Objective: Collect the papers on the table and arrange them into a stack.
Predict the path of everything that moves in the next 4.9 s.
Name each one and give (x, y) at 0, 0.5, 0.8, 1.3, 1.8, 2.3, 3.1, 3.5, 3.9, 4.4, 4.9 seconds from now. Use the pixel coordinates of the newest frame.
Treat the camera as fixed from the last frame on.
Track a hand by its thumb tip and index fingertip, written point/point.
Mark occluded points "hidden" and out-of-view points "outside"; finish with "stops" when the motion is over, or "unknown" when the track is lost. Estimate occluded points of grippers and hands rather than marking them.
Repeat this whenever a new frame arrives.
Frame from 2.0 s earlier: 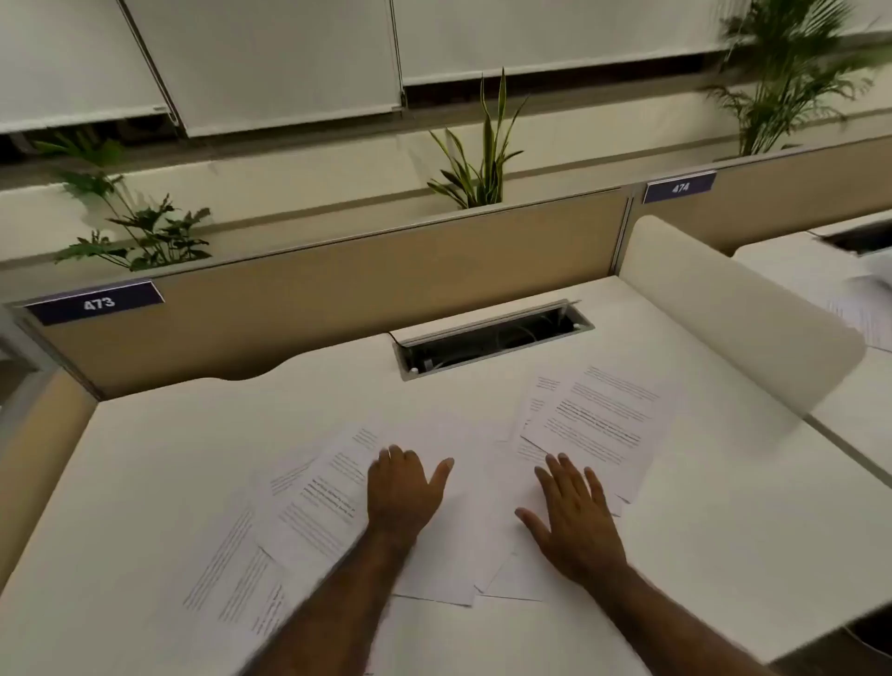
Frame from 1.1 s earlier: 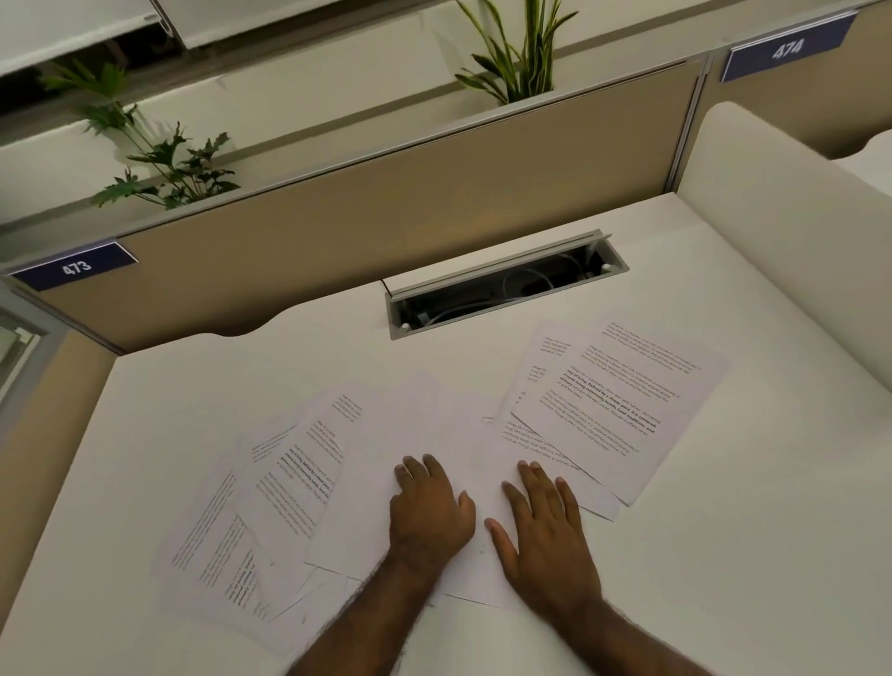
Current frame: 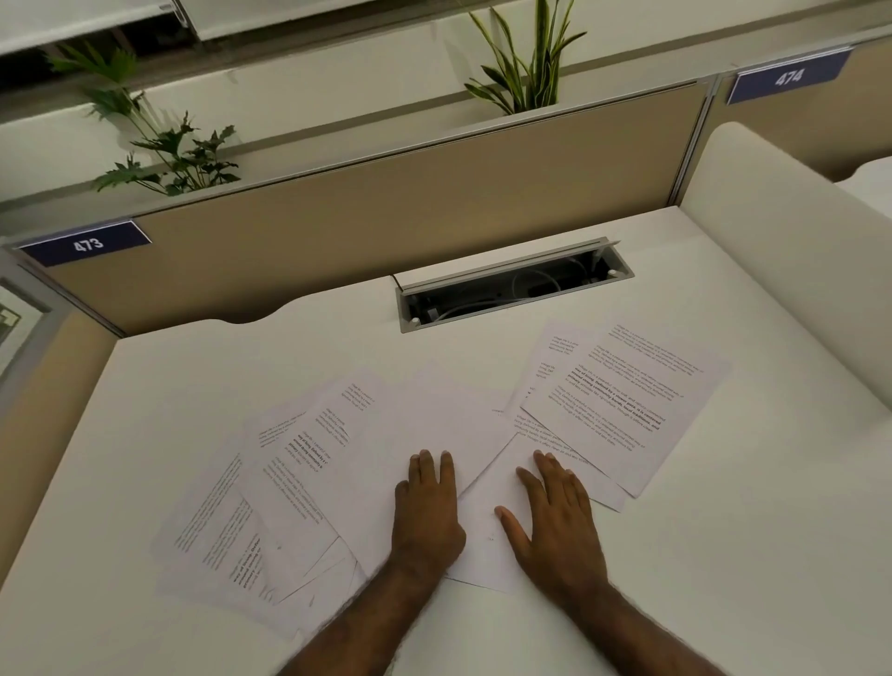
printed paper sheet: (404, 474) (403, 407) (371, 456) (398, 499) (367, 526) hidden hidden hidden hidden hidden hidden
printed paper sheet: hidden (469, 461) (484, 449) (459, 430) (422, 494) (413, 495) (426, 501) (431, 500) (437, 497) (436, 498) (443, 501)
bunch of printed papers: (613, 407) (613, 407) (613, 407) (613, 407) (613, 407) (613, 407) (586, 421) (582, 419) (570, 419) (572, 413) (557, 420)
left hand: (448, 511)/(439, 448) (384, 435)/(400, 433) (326, 445)/(335, 429) (345, 498)/(355, 486) (353, 475)/(380, 472) (377, 490)/(384, 467) (377, 490)/(388, 481) (385, 487)/(397, 479) (389, 485)/(401, 478) (391, 489)/(399, 477) (408, 473)/(418, 466)
right hand: (502, 509)/(525, 472) (511, 474)/(549, 438) (535, 449)/(535, 453) (510, 444)/(498, 424) (421, 597)/(413, 583) (444, 595)/(455, 541) (601, 482)/(644, 438) (572, 475)/(655, 454) (576, 487)/(636, 454) (635, 446)/(635, 437) (628, 450)/(620, 431)

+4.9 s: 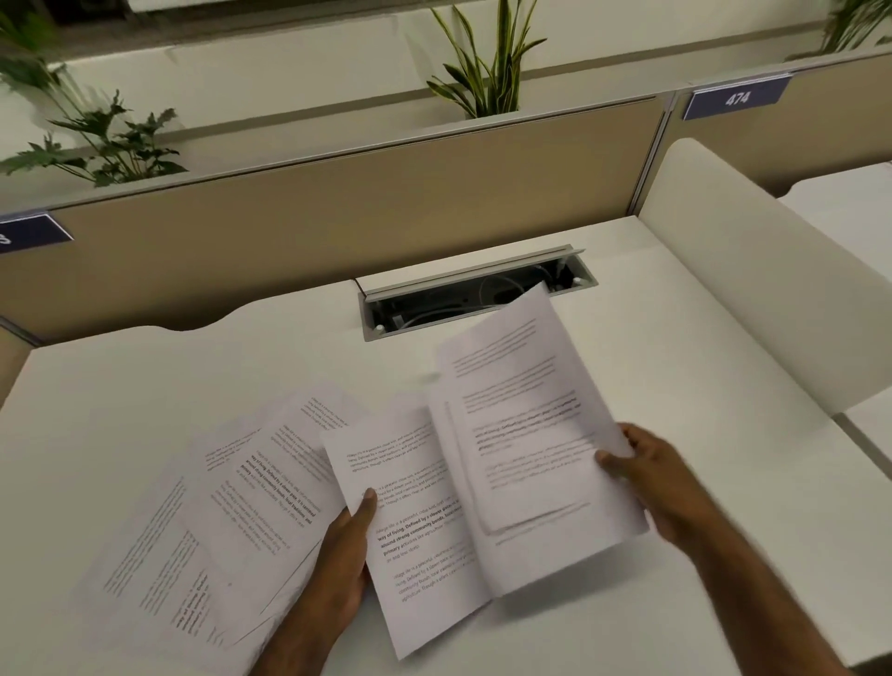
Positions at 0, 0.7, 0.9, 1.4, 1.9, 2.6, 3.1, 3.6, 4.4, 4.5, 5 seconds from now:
bunch of printed papers: (530, 432) (479, 445) (512, 400) (514, 425) (489, 455) (453, 471) (453, 472) (452, 473) (446, 473) (453, 471) (513, 454)
bunch of printed papers: (276, 485) (276, 485) (276, 485) (276, 485) (287, 490) (288, 488) (286, 502) (289, 495) (264, 431) (286, 424) (420, 452)
left hand: (376, 494)/(387, 485) (435, 466)/(426, 429) (452, 426)/(441, 391) (441, 449)/(428, 427) (273, 469)/(225, 451) (267, 482)/(236, 493) (265, 516)/(208, 545) (257, 520)/(240, 520) (200, 463)/(193, 440) (226, 458)/(218, 430) (379, 484)/(369, 455)
right hand: (600, 462)/(592, 443) (537, 465)/(548, 410) (574, 417)/(572, 388) (554, 446)/(548, 427) (530, 467)/(528, 451) (502, 481)/(501, 472) (501, 480)/(501, 471) (498, 480)/(498, 472) (482, 478)/(478, 459) (478, 476)/(475, 458) (499, 470)/(484, 455)

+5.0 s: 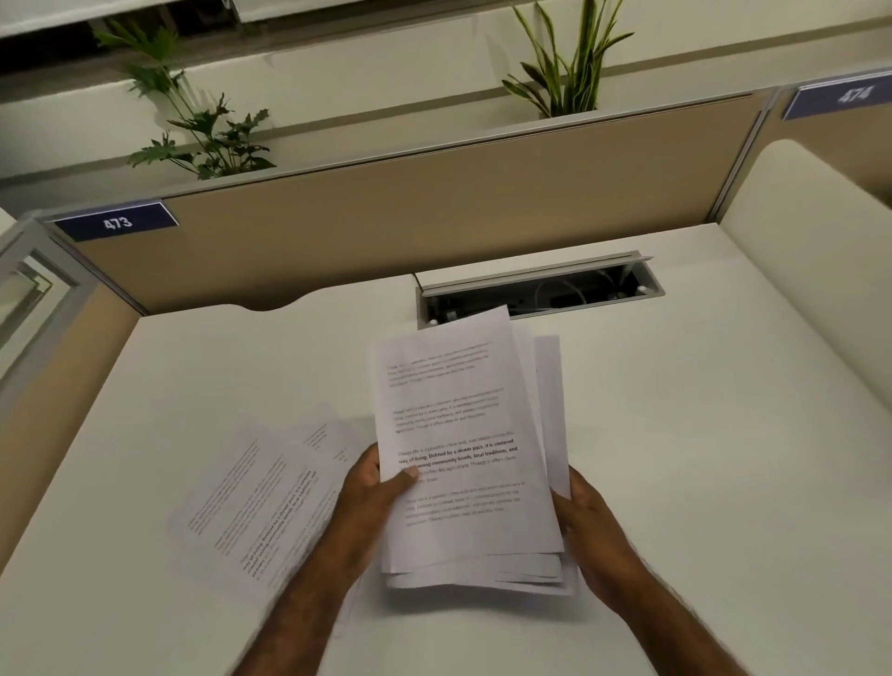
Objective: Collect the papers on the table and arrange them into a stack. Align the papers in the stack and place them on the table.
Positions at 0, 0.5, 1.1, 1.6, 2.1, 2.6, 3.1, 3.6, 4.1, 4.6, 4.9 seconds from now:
bunch of printed papers: (552, 460) (561, 440) (572, 417) (623, 438) (615, 454) (620, 466) (540, 446) (546, 407) (550, 415) (525, 436) (522, 437)
bunch of printed papers: (460, 446) (540, 372) (575, 410) (627, 437) (621, 453) (627, 459) hidden hidden hidden hidden hidden
printed paper sheet: (398, 479) (398, 479) (398, 479) (472, 485) (473, 437) (517, 431) (545, 444) (557, 408) (555, 417) (524, 439) (522, 441)
stack of printed papers: (265, 513) (265, 513) (265, 513) (265, 513) (265, 513) (265, 513) (265, 513) (265, 513) (265, 513) (285, 518) (305, 506)
left hand: (420, 472)/(413, 443) (486, 403)/(460, 367) (498, 433)/(464, 403) (453, 473)/(413, 461) (429, 415)/(428, 408) (459, 401)/(455, 394) (484, 428)/(474, 408) (504, 410)/(474, 370) (342, 472)/(319, 484) (307, 538)/(238, 610) (319, 538)/(261, 587)
right hand: (538, 475)/(524, 458) (610, 420)/(606, 386) (613, 435)/(611, 411) (661, 470)/(662, 445) (660, 483)/(664, 459) (614, 478)/(613, 456) (610, 450)/(581, 433) (602, 442)/(601, 408) (603, 451)/(592, 439) (573, 467)/(565, 449) (572, 467)/(566, 451)

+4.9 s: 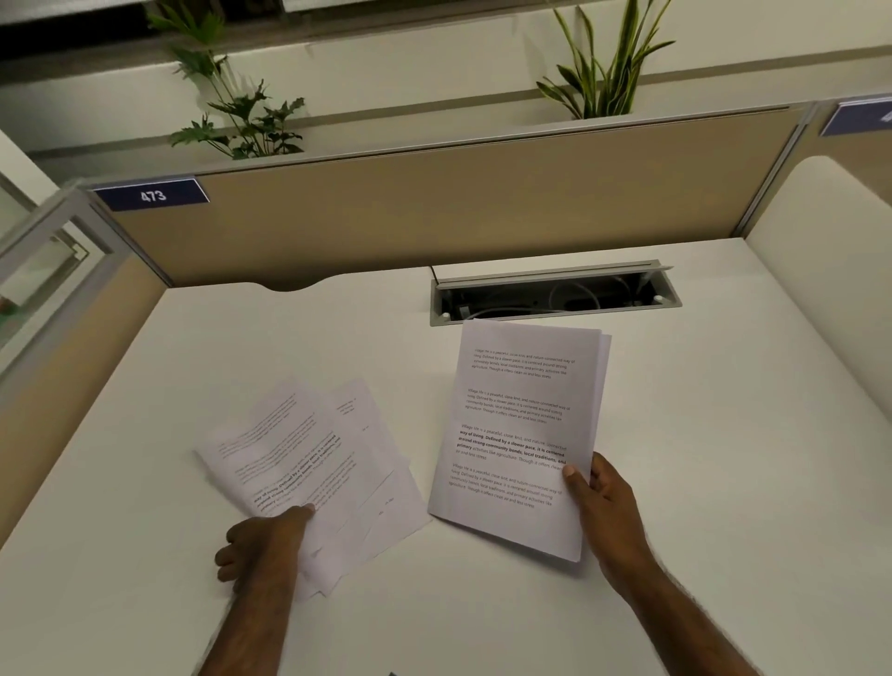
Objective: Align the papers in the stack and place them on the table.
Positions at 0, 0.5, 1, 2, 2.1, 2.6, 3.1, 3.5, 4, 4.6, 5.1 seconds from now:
bunch of printed papers: (521, 432) (527, 439) (527, 447) (557, 477) (564, 471) hidden hidden hidden hidden hidden hidden
stack of printed papers: (304, 477) (336, 469) (345, 443) (466, 417) (473, 411) (501, 345) (499, 388) (516, 376) (530, 383) (496, 383) (515, 396)
left hand: (316, 511)/(257, 552) (323, 514)/(308, 513) (335, 461)/(325, 435) (436, 455)/(426, 422) (439, 452)/(427, 418) (451, 394)/(428, 360) (473, 391)/(446, 354) (475, 377)/(453, 348) (486, 409)/(485, 392) (473, 428)/(466, 401) (415, 397)/(410, 376)
right hand: (568, 465)/(563, 449) (574, 474)/(569, 458) (574, 480)/(566, 465) (556, 469)/(549, 448) (559, 463)/(549, 442) (581, 396)/(577, 372) (563, 415)/(577, 380) (573, 423)/(585, 387) (576, 444)/(578, 416) (553, 444)/(563, 417) (602, 423)/(597, 403)

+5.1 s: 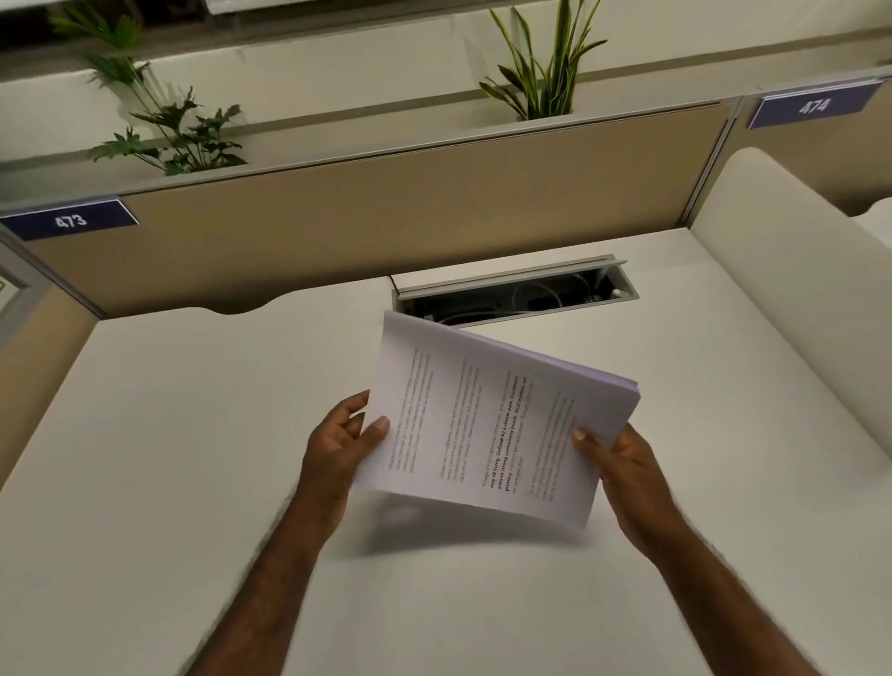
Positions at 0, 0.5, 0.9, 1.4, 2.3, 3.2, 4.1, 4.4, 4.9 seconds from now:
stack of printed papers: (491, 422) (472, 414) (479, 403) (477, 413) (472, 411) (473, 381) (446, 393) (448, 406) (482, 402)
left hand: (384, 421)/(377, 398) (398, 441)/(383, 420) (401, 434)/(388, 411) (405, 449)/(397, 427) (431, 473)/(419, 444) (410, 394)/(414, 374) (405, 432)/(404, 410) (418, 453)/(406, 425) (341, 396)/(340, 377)
right hand: (577, 427)/(570, 407) (549, 433)/(554, 398) (565, 436)/(565, 408) (558, 445)/(552, 413) (520, 442)/(515, 428) (545, 408)/(532, 381) (543, 429)/(541, 426) (508, 450)/(512, 427) (564, 422)/(554, 403)

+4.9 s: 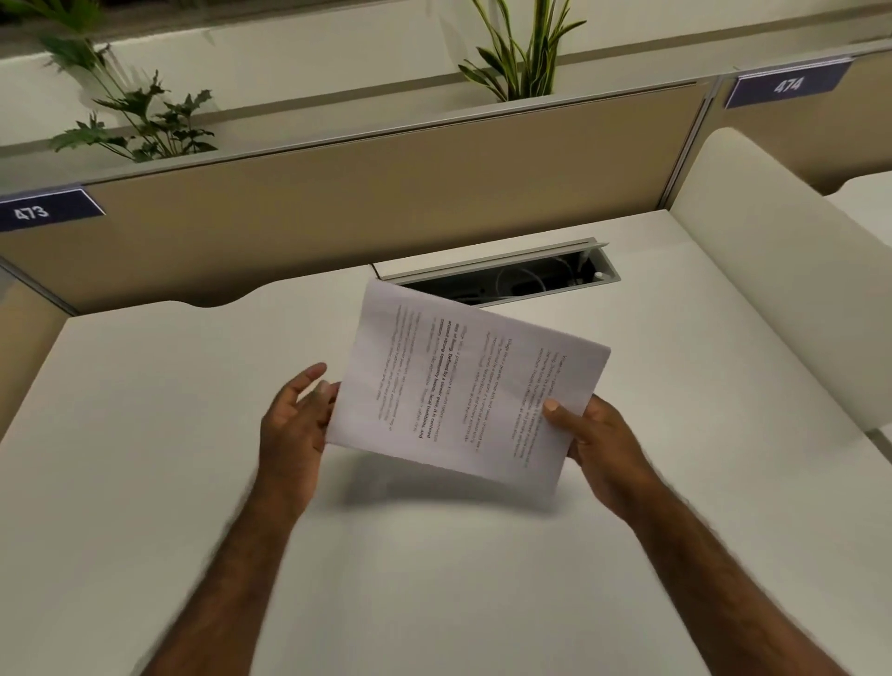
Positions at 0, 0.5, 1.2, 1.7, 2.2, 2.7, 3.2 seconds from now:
stack of printed papers: (467, 387) (465, 396) (457, 419) (364, 382) (309, 356) (294, 324) (296, 324)
left hand: (324, 387)/(323, 367) (369, 421)/(382, 423) (357, 444)/(369, 435) (309, 463)/(312, 450) (275, 440)/(272, 425) (220, 386)/(224, 382) (239, 375)/(236, 369)
right hand: (549, 405)/(538, 386) (546, 414)/(537, 397) (542, 368)/(551, 355) (436, 419)/(467, 415) (345, 396)/(345, 378) (340, 349)/(336, 334) (338, 333)/(340, 325)

